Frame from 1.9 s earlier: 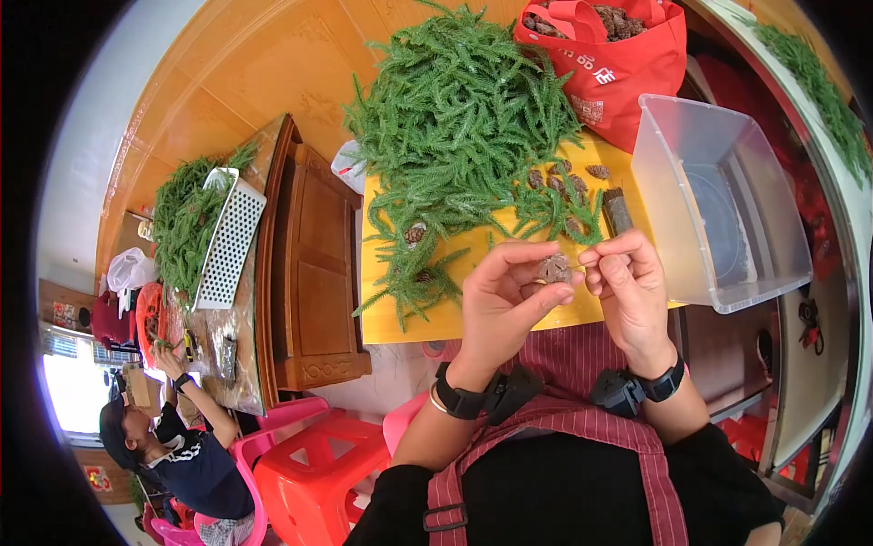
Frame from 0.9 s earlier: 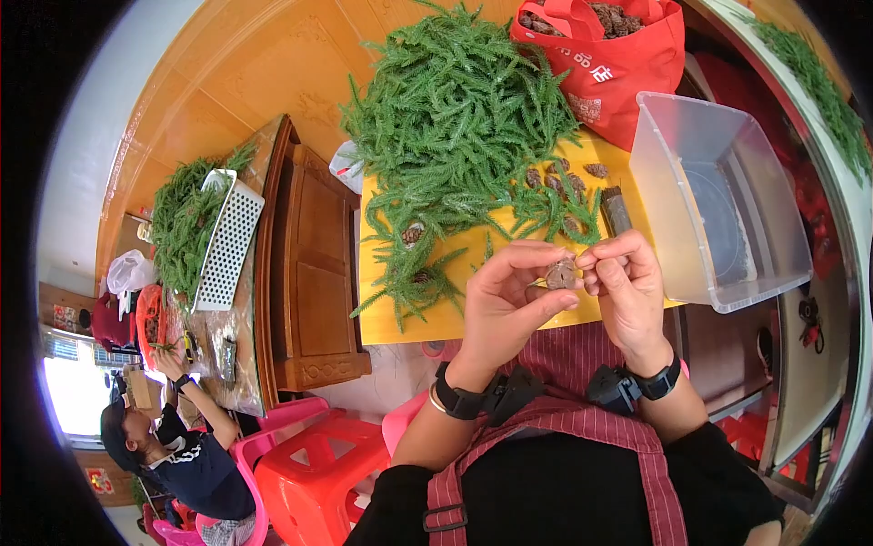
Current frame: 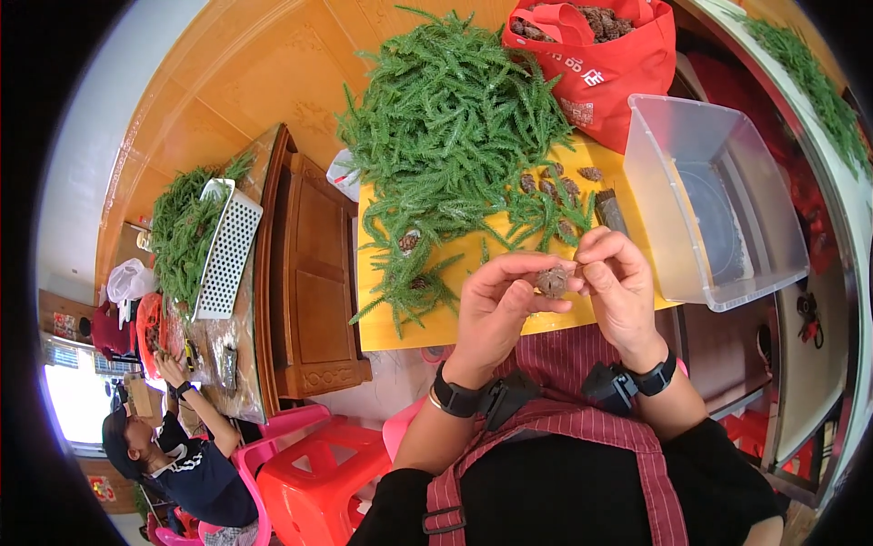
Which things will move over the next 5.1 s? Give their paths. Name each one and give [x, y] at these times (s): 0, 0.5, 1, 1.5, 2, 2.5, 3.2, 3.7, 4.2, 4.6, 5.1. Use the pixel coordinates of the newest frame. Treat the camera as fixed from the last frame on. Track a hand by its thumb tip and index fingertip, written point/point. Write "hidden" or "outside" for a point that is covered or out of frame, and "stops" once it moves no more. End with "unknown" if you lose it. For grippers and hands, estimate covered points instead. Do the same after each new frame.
small brown pine cone: [551, 283] [550, 281] [542, 284] [540, 278] [539, 280] [544, 284] [553, 301] [564, 339] [562, 315] [558, 309] [565, 308]
thin brown wire: [574, 266] [573, 266] [565, 273] [525, 274] [524, 276] [530, 280] [538, 293] [546, 319] [565, 303] [572, 304] [569, 290]
left hand: [521, 284]/[550, 254] [527, 286]/[553, 255] [515, 281]/[547, 257] [534, 284]/[550, 246] [534, 286]/[552, 254] [540, 291]/[555, 253] [547, 303]/[570, 278] [555, 336]/[576, 332] [552, 317]/[574, 301] [545, 309]/[544, 287] [553, 311]/[554, 290]
right hand: [586, 268]/[583, 260] [584, 268]/[580, 260] [575, 275]/[572, 265] [570, 273]/[566, 266] [564, 279]/[566, 274] [565, 279]/[568, 277] [575, 291]/[577, 283] [579, 348]/[565, 328] [586, 318]/[564, 289] [590, 318]/[576, 283] [584, 276]/[577, 273]

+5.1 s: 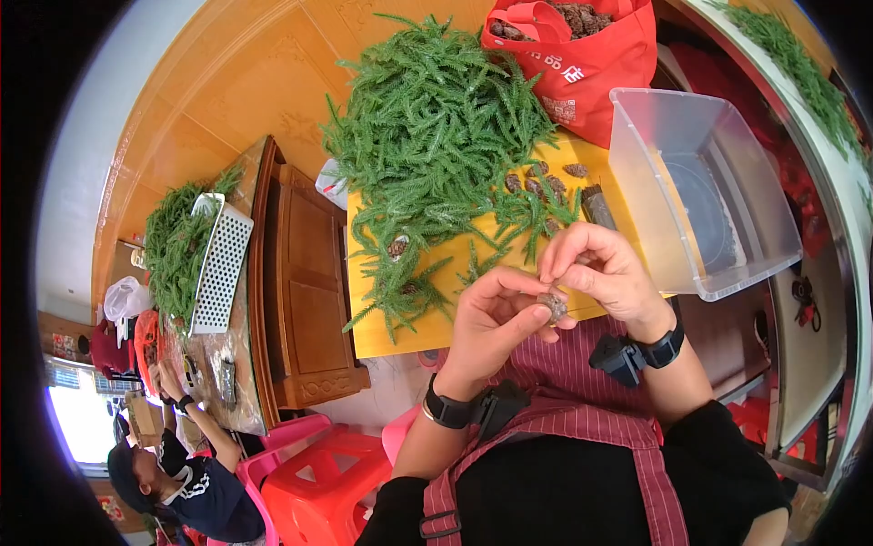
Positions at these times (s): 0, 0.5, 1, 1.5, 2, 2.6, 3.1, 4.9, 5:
small brown pine cone: [551, 306] [550, 299] [540, 296] [542, 297] [537, 301] [533, 304] [531, 301] stops
thin brown wire: [554, 288] [563, 291] [547, 270] [549, 283] [548, 291] [550, 295] [543, 290] [540, 279] [540, 279]
left hand: [540, 309]/[540, 288] [543, 303]/[540, 282] [529, 291]/[531, 275] [533, 299]/[535, 279] [530, 301]/[528, 290] [528, 309]/[526, 294] [525, 303]/[521, 282] [536, 307]/[522, 287] [536, 307]/[523, 287]
right hand: [568, 274]/[561, 271] [565, 263]/[564, 263] [568, 300]/[545, 262] [561, 296]/[544, 268] [548, 305]/[537, 281] [545, 311]/[548, 301] [549, 300]/[542, 274] [554, 283]/[553, 276] [553, 283]/[552, 276]

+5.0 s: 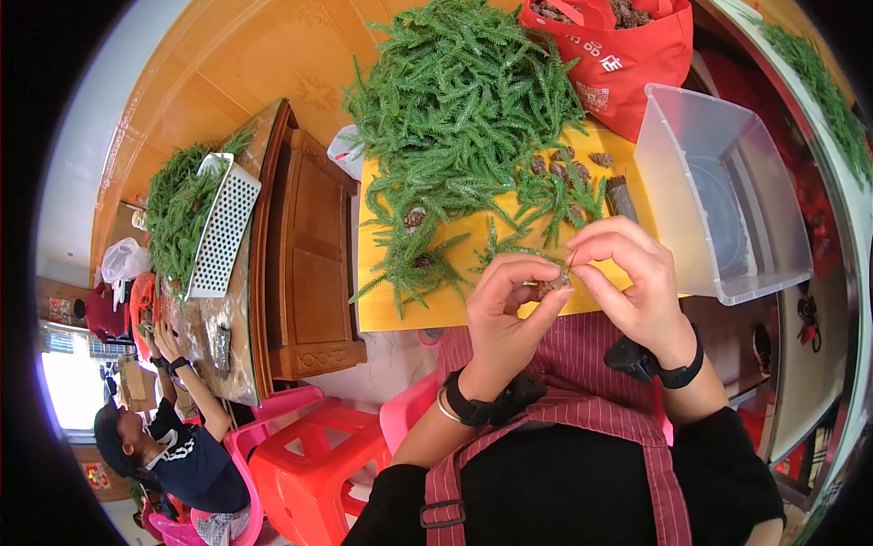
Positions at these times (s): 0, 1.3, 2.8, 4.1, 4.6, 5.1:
small brown pine cone: [551, 283] [552, 287] [566, 287] [563, 283] [559, 275] [572, 280]
thin brown wire: [570, 262] [575, 277] [580, 281] [590, 262] [576, 250] [588, 262]
left hand: [560, 292]/[549, 269] [563, 300]/[547, 271] [568, 301]/[555, 287] [574, 294]/[563, 270] [570, 294]/[550, 266] [570, 296]/[561, 251]
right hand: [582, 268]/[583, 260] [586, 281]/[586, 270] [595, 282]/[601, 275] [598, 269]/[606, 266] [602, 255]/[590, 249] [592, 272]/[600, 269]

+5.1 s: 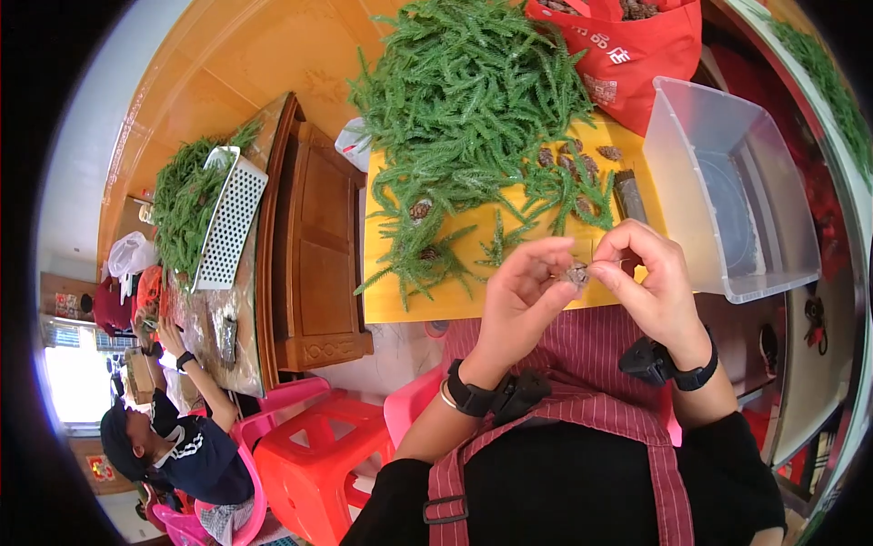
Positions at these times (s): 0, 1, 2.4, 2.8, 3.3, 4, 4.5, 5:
small brown pine cone: [576, 274] [563, 288] [594, 265] [581, 282] [587, 281] [597, 284] [595, 286] [596, 279]
green artificial pine sprig: [506, 240] [506, 240] [542, 248] [552, 237] [553, 238] [560, 242] [556, 237] [546, 242]
left hand: [574, 291]/[565, 245] [552, 296]/[541, 280] [518, 264]/[506, 216] [526, 265]/[512, 215] [533, 265]/[525, 220] [552, 262]/[522, 229] [528, 249]/[511, 231] [524, 238]/[518, 225]
right hand: [596, 267]/[605, 263] [572, 301]/[564, 273] [598, 276]/[595, 258] [587, 294]/[584, 273] [591, 295]/[589, 271] [597, 295]/[592, 274] [599, 293]/[593, 271] [593, 292]/[595, 267]

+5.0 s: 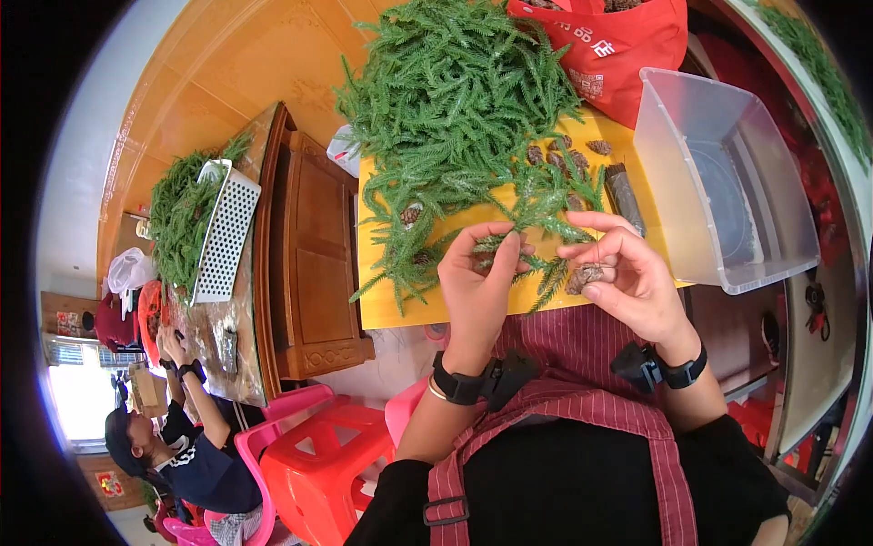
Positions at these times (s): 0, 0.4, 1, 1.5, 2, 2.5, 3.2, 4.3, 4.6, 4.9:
small brown pine cone: [589, 277] [574, 270] [567, 264] [560, 252] [563, 250] [562, 260] hidden [529, 313] stops
green artificial pine sprig: [532, 243] [534, 245] [541, 248] [548, 239] [552, 245] [551, 261] [562, 291] [579, 309] [581, 315] [584, 318]
left hand: [515, 238]/[509, 225] [516, 242]/[510, 230] [520, 252]/[514, 239] [532, 253]/[528, 239] [550, 262]/[535, 247] [559, 278]/[538, 259] [556, 300]/[559, 282] [559, 321]/[562, 302] stops
right hand: [586, 290]/[588, 265] [579, 285]/[572, 257] [575, 275]/[574, 253] [570, 263]/[581, 247] [572, 260]/[579, 247] [585, 265]/[579, 252] [592, 266]/[581, 258] [593, 315]/[588, 294] [594, 323]/[593, 298] [595, 319]/[586, 303]

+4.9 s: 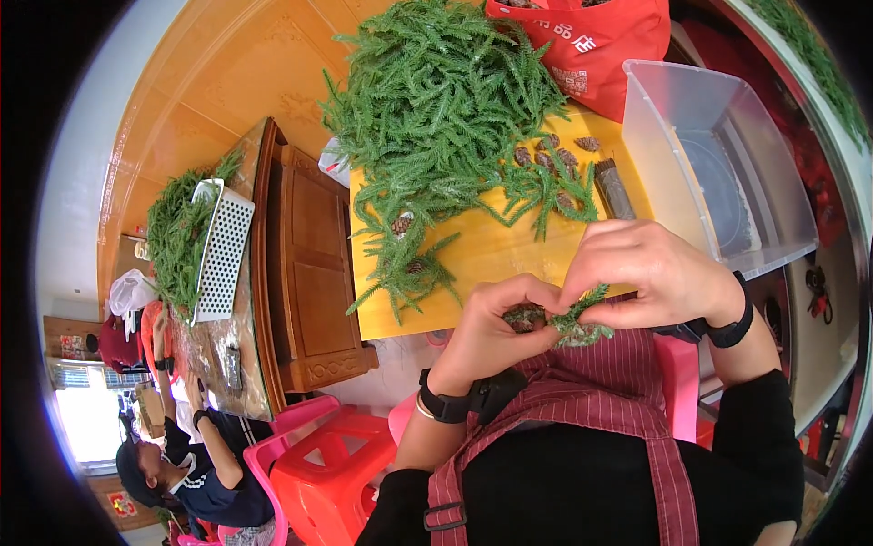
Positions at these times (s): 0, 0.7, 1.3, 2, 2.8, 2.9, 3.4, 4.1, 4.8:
small brown pine cone: [525, 318] [533, 315] [539, 313] [531, 308] hidden hidden hidden [552, 297] [546, 302]
green artificial pine sprig: [576, 319] [577, 325] [580, 323] [571, 324] [556, 281] [553, 298] [562, 323] [548, 307] [573, 321]
left hand: [555, 328]/[557, 308] [560, 327]/[564, 306] [575, 335]/[566, 304] [568, 335]/[556, 303] [562, 302]/[552, 289] [564, 302]/[547, 274] [571, 318]/[582, 290] [472, 276]/[541, 266] [581, 322]/[578, 273]
right hand: [588, 320]/[577, 305] [595, 316]/[595, 306] [593, 304]/[593, 292] [585, 300]/[594, 289] [584, 282]/[597, 280] [588, 285]/[603, 280] [593, 322]/[603, 313] [593, 285]/[616, 282] [595, 301]/[605, 294]

